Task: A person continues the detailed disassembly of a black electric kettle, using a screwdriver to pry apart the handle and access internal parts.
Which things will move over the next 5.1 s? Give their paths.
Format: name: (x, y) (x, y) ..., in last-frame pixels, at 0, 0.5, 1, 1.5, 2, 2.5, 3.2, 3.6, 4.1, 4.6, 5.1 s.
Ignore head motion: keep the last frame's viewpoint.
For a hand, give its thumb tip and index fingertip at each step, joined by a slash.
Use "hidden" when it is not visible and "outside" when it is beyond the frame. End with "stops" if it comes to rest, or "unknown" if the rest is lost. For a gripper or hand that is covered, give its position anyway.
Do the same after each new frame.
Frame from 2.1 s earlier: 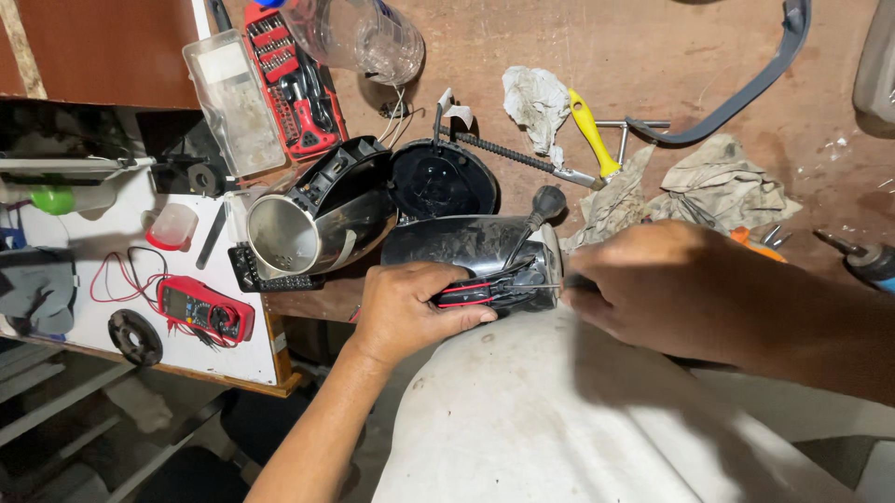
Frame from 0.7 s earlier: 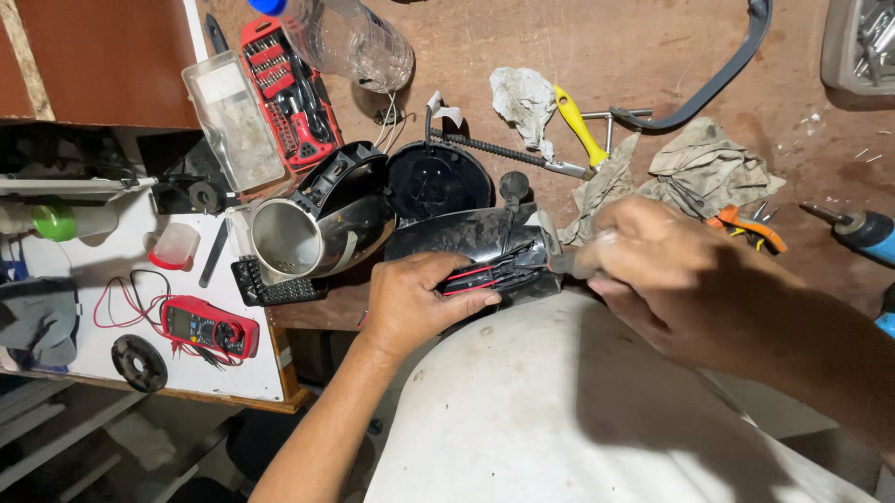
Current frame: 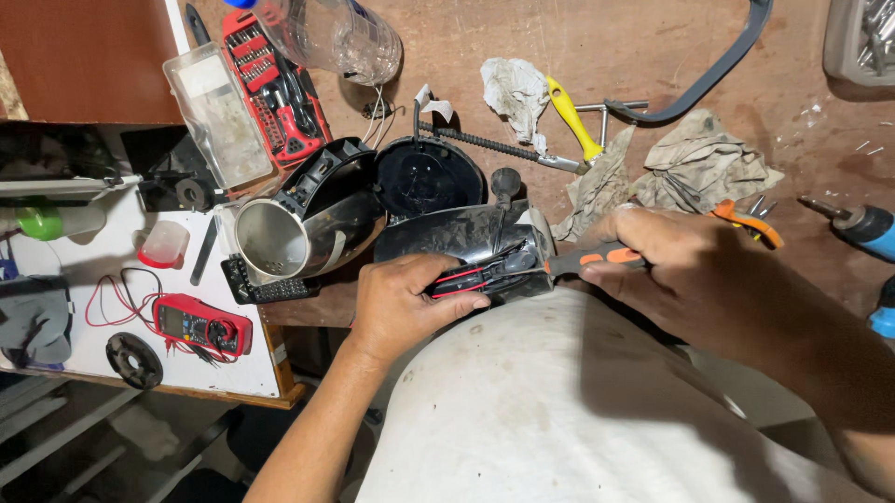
right hand: (596, 284)/(603, 267) (606, 277)/(615, 261) (603, 279)/(608, 261) (606, 269)/(600, 243) (607, 255)/(599, 247) (616, 273)/(605, 231) (617, 247)/(600, 244) (618, 250)/(605, 234) (613, 277)/(607, 222) (616, 222)/(633, 212) (614, 250)/(617, 200)

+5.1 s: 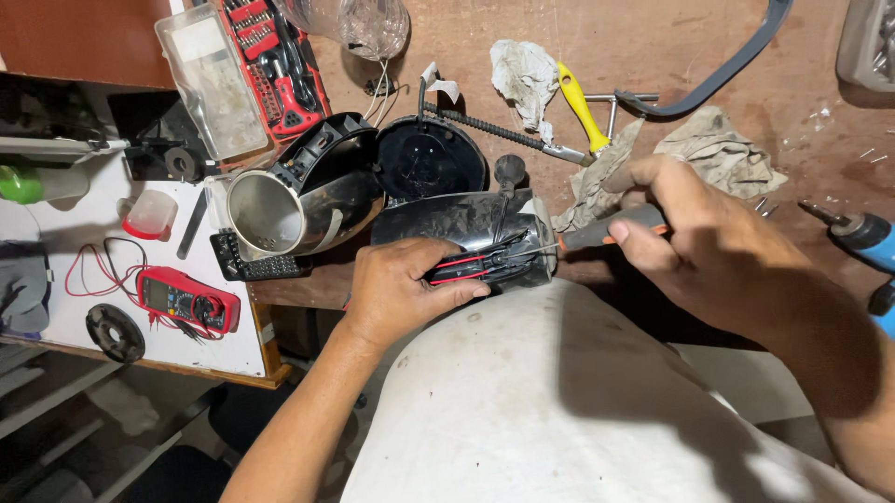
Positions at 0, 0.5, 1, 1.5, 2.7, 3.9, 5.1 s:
black electric kettle body: (467, 240) (464, 242) (465, 241) (465, 242) (462, 243) (458, 255) (455, 254)
grey and orange screwdriver: (590, 235) (593, 238) (593, 232) (598, 235) (625, 226) (630, 177) (630, 177)
kettle switch with red wires: (460, 267) (459, 269) (458, 267) (460, 269) (491, 260) (477, 273) (480, 276)
left hand: (487, 299)/(460, 265) (487, 299)/(460, 267) (486, 298)/(458, 266) (487, 299)/(459, 268) (490, 283)/(472, 268) (487, 305)/(475, 273) (486, 308)/(473, 281)
right hand: (623, 243)/(629, 193) (634, 261)/(622, 221) (622, 254)/(615, 192) (629, 232)/(632, 182) (665, 218)/(660, 205) (538, 277)/(542, 249) (543, 283)/(543, 251)

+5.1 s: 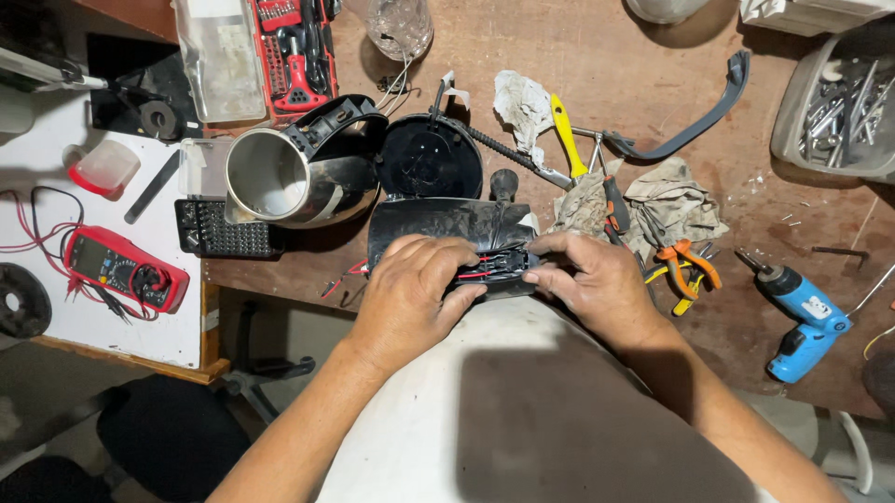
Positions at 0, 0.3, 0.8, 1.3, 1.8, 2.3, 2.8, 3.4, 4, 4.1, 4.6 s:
black electric kettle body: (454, 243) (454, 243) (455, 244) (454, 243) (454, 244) (455, 245) (453, 243) (466, 261) (447, 257) stops
small blue-grey oval switch button: (531, 258) (536, 254) (530, 256) hidden hidden hidden (525, 258) (564, 271) (238, 323) (212, 311) (215, 260)
kettle switch with red wires: (475, 267) (476, 266) (477, 268) (476, 269) (477, 269) (477, 269) (475, 265) (514, 258) (443, 247) stops
left hand: (480, 297)/(474, 267) (481, 295)/(475, 265) (481, 295)/(475, 266) (483, 294)/(477, 266) (482, 295)/(476, 267) (486, 295)/(476, 267) (487, 297)/(478, 265) (492, 339)/(486, 278) (259, 332)/(263, 311) (228, 319)/(234, 298) (218, 178)/(225, 147)
right hand: (530, 283)/(534, 254) (540, 276)/(547, 248) (533, 274)/(529, 254) (530, 275)/(524, 262) (535, 280)/(523, 267) (532, 275)/(527, 266) (531, 276)/(535, 256) (583, 275)/(577, 249) (430, 330)/(422, 310) (424, 326)/(420, 307) (331, 357)/(338, 335)

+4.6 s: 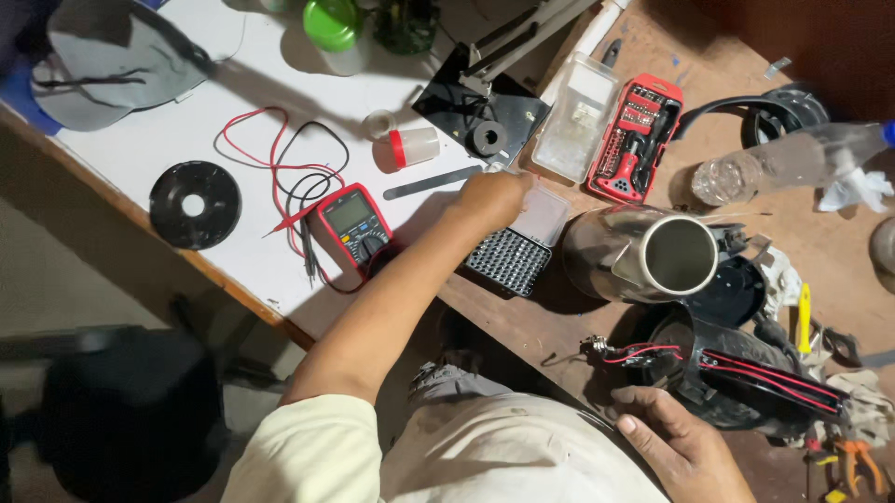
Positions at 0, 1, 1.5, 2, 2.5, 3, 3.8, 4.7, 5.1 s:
black electric kettle body: (748, 377) (748, 377) (754, 383) (738, 368) (738, 363) (739, 363) (741, 361) (746, 358) (723, 366)
small blue-grey oval switch button: (523, 283) (536, 203) stops
kettle switch with red wires: (769, 377) (769, 377) (773, 377) (719, 366) (735, 369) (731, 367) (735, 370) (733, 368) (714, 360)
left hand: (522, 208)/(536, 185) (670, 385)/(663, 341) (654, 375)/(664, 370) (667, 376)/(669, 367) (673, 370)/(677, 359) (670, 371)/(684, 365) (691, 377)/(676, 375) (665, 349)/(666, 350) (673, 354)/(679, 352)
right hand: (626, 431)/(615, 408) (824, 475)/(815, 455) (821, 449)/(816, 432) (754, 387)/(755, 371) (782, 384)/(779, 391) (773, 374)/(775, 384) (770, 385)/(777, 399) (825, 411)/(795, 421) (757, 372)/(762, 362)

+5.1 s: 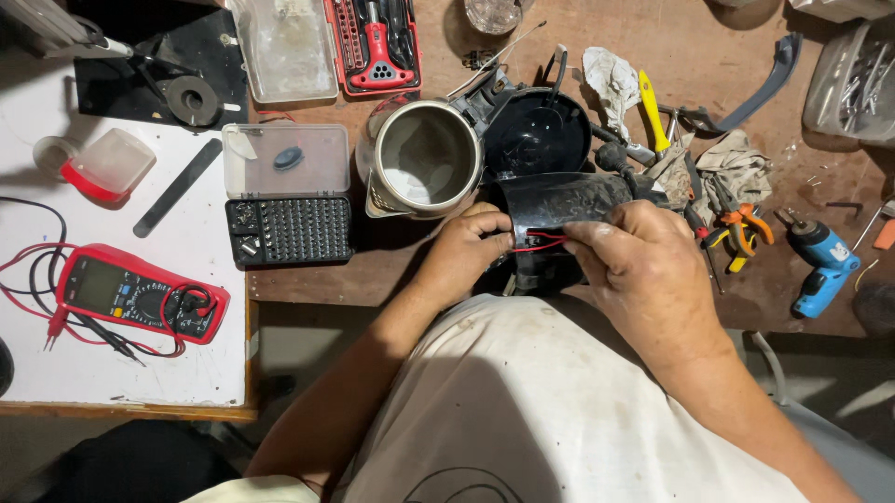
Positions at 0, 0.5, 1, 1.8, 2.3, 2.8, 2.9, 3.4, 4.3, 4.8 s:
black electric kettle body: (573, 228) (579, 227) (583, 230) (585, 231) (583, 232) (583, 235) (581, 234) (580, 238) (582, 238) (594, 241)
kettle switch with red wires: (545, 240) (579, 242) (583, 238) (584, 238) (590, 238) (594, 237) (595, 237) (595, 237) (593, 247) (623, 244)
left hand: (517, 246)/(521, 240) (508, 252)/(512, 241) (511, 244)/(527, 225) (513, 244)/(516, 234) (509, 256)/(516, 240) (509, 258)/(526, 234) (506, 255)/(519, 248) (523, 259)/(535, 252) (507, 262)/(530, 258) (495, 252)/(515, 233)
right hand: (571, 248)/(571, 236) (641, 258)/(652, 256) (641, 281)/(649, 278) (659, 250)/(655, 260) (684, 240)/(668, 248) (701, 232)/(686, 250) (705, 231)/(687, 250) (710, 239)/(692, 251) (684, 260)/(666, 263) (746, 261)/(723, 268)

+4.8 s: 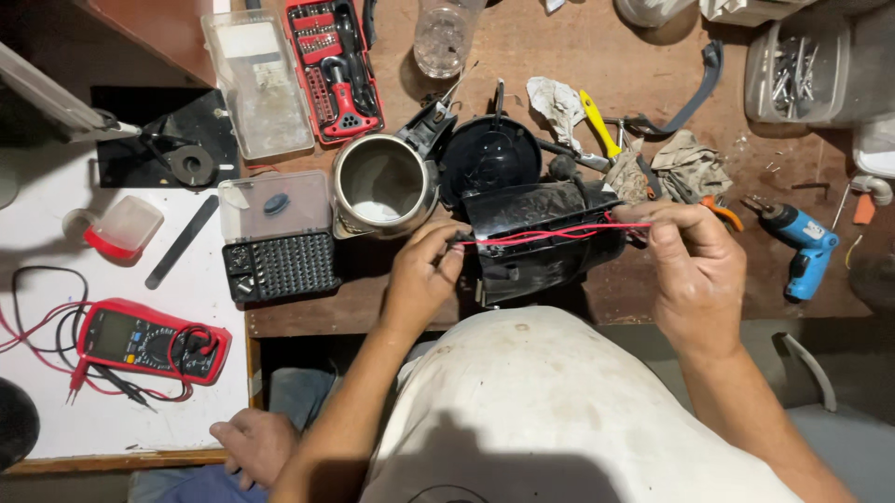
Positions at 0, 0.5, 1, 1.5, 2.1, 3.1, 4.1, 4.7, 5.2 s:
black electric kettle body: (543, 238) (590, 231) (621, 221) (627, 196) (612, 191) (631, 183) (613, 206) (606, 220) (614, 220)
kettle switch with red wires: (559, 232) (586, 237) (601, 219) (640, 202) (620, 214) (635, 203) (612, 209) (616, 213) (639, 205)
left hand: (454, 259)/(470, 239) (554, 286)/(551, 260) (590, 247)/(578, 235) (644, 215)/(639, 215) (613, 221)/(617, 223) (636, 217)/(631, 219) (587, 229)/(594, 233) (599, 228)/(602, 235) (638, 211)/(622, 224)
right hand: (657, 227)/(644, 238) (680, 240)/(673, 214) (642, 239)/(633, 194) (633, 242)/(622, 203) (636, 242)/(622, 204) (680, 191)/(673, 173) (602, 180)/(593, 171) (627, 240)/(616, 198) (628, 239)/(615, 192)

